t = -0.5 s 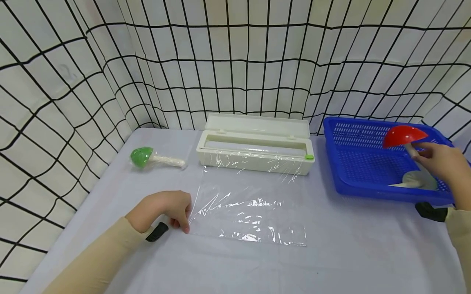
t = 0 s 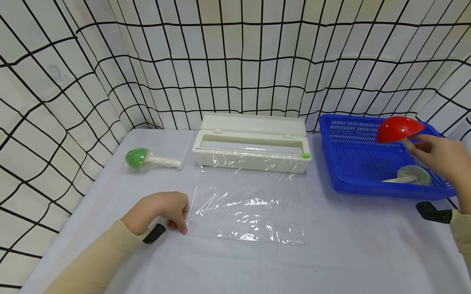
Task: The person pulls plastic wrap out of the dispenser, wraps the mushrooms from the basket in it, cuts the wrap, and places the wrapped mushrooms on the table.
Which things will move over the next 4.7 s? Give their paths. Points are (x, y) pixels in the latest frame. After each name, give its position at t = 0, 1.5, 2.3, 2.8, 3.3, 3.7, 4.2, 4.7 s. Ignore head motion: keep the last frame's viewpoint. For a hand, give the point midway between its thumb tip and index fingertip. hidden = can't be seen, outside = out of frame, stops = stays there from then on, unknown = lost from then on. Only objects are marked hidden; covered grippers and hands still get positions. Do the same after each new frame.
red-capped toy mushroom: (402, 134) (284, 162) (236, 188) (233, 192) (233, 191) (234, 195) stops
left hand: (173, 228) (172, 228) (172, 227) (172, 228) (172, 227) (173, 225) (174, 215) (182, 217)
right hand: (400, 145) (286, 172) (240, 194) (236, 197) (236, 197) (236, 200) (238, 199) (253, 195)

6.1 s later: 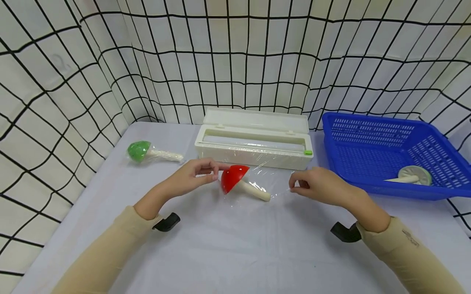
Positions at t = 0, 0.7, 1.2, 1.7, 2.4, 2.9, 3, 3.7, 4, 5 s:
red-capped toy mushroom: (238, 181) (238, 182) (236, 182) (236, 182) (240, 175) (240, 173) (240, 172) (233, 168) (232, 165) (234, 164)
clear plastic wrap sheet: (255, 180) (252, 177) (250, 177) (249, 176) (249, 175) (250, 173) (250, 173) (248, 164) stops
left hand: (209, 177) (215, 168) (216, 166) (217, 167) (227, 176) (227, 175) (227, 175) (223, 169) (223, 165) (226, 165)
right hand: (282, 191) (260, 177) (252, 190) (245, 193) (250, 189) (253, 184) (253, 184) (252, 168) (246, 166) (246, 166)

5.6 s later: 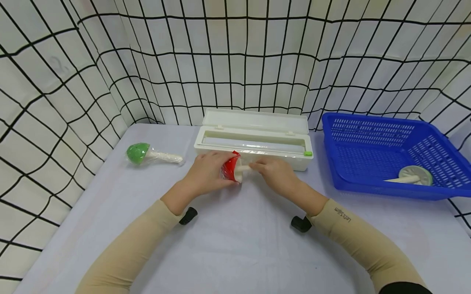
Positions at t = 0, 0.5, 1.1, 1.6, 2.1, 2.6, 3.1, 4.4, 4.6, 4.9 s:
red-capped toy mushroom: (235, 167) (235, 167) (235, 168) (235, 169) (236, 169) (235, 169) (235, 169) (234, 152) stops
clear plastic wrap sheet: (246, 163) (246, 164) (246, 164) (246, 164) (246, 165) (246, 164) (246, 165) (245, 153) stops
left hand: (228, 169) (229, 170) (229, 171) (229, 172) (230, 172) (231, 171) (231, 173) (222, 150) (222, 150) (216, 139)
right hand: (245, 167) (245, 167) (245, 167) (245, 168) (245, 168) (245, 168) (246, 169) (237, 157) stops

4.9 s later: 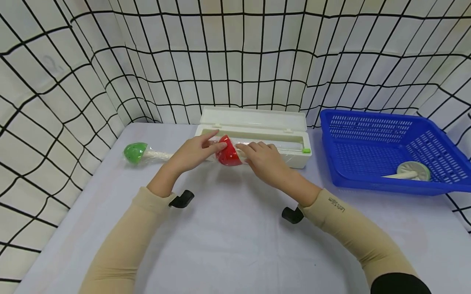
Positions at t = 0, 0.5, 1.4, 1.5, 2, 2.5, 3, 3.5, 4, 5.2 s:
red-capped toy mushroom: (231, 152) (231, 150) (234, 156) (233, 157) (233, 160) stops
left hand: (214, 137) (223, 150) (221, 154) (220, 156) (220, 160) (218, 163) (218, 164) stops
right hand: (233, 155) (233, 152) (242, 159) (242, 159) (241, 159) (242, 158) (242, 159) stops

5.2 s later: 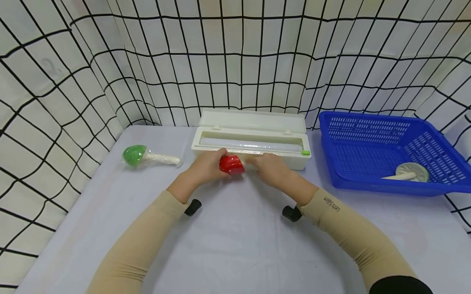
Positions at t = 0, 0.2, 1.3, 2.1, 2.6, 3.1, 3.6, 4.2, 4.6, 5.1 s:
red-capped toy mushroom: (234, 165) (234, 165) (234, 169) (231, 173) (232, 172) (234, 174) (226, 170) stops
clear plastic wrap sheet: (244, 162) (245, 162) (244, 164) (242, 167) (242, 167) (247, 166) (232, 163) stops
left hand: (220, 168) (221, 168) (223, 172) (215, 167) (211, 167) (214, 167) (228, 155) (274, 142) (288, 146) (295, 150)
right hand: (243, 164) (244, 165) (241, 167) (240, 171) (242, 173) (284, 149) (293, 152) (293, 159) (292, 157) (293, 152)

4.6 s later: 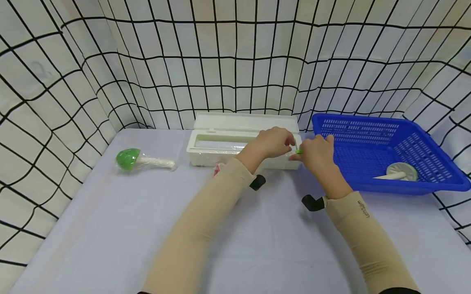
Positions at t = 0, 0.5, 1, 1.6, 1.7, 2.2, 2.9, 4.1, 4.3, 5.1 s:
green slide cutter of the dispenser: (300, 152) (299, 152) (299, 151) (293, 152) (292, 152) (278, 151) (277, 152) (262, 151) (261, 151) (253, 150)
left hand: (283, 147) (289, 152) (286, 152) (281, 153) (280, 152) (266, 151) (265, 153) (251, 151) (250, 152) (240, 151)
right hand: (287, 158) (287, 154) (287, 154) (287, 156) (287, 157) (287, 155) (281, 143) (286, 149) stops

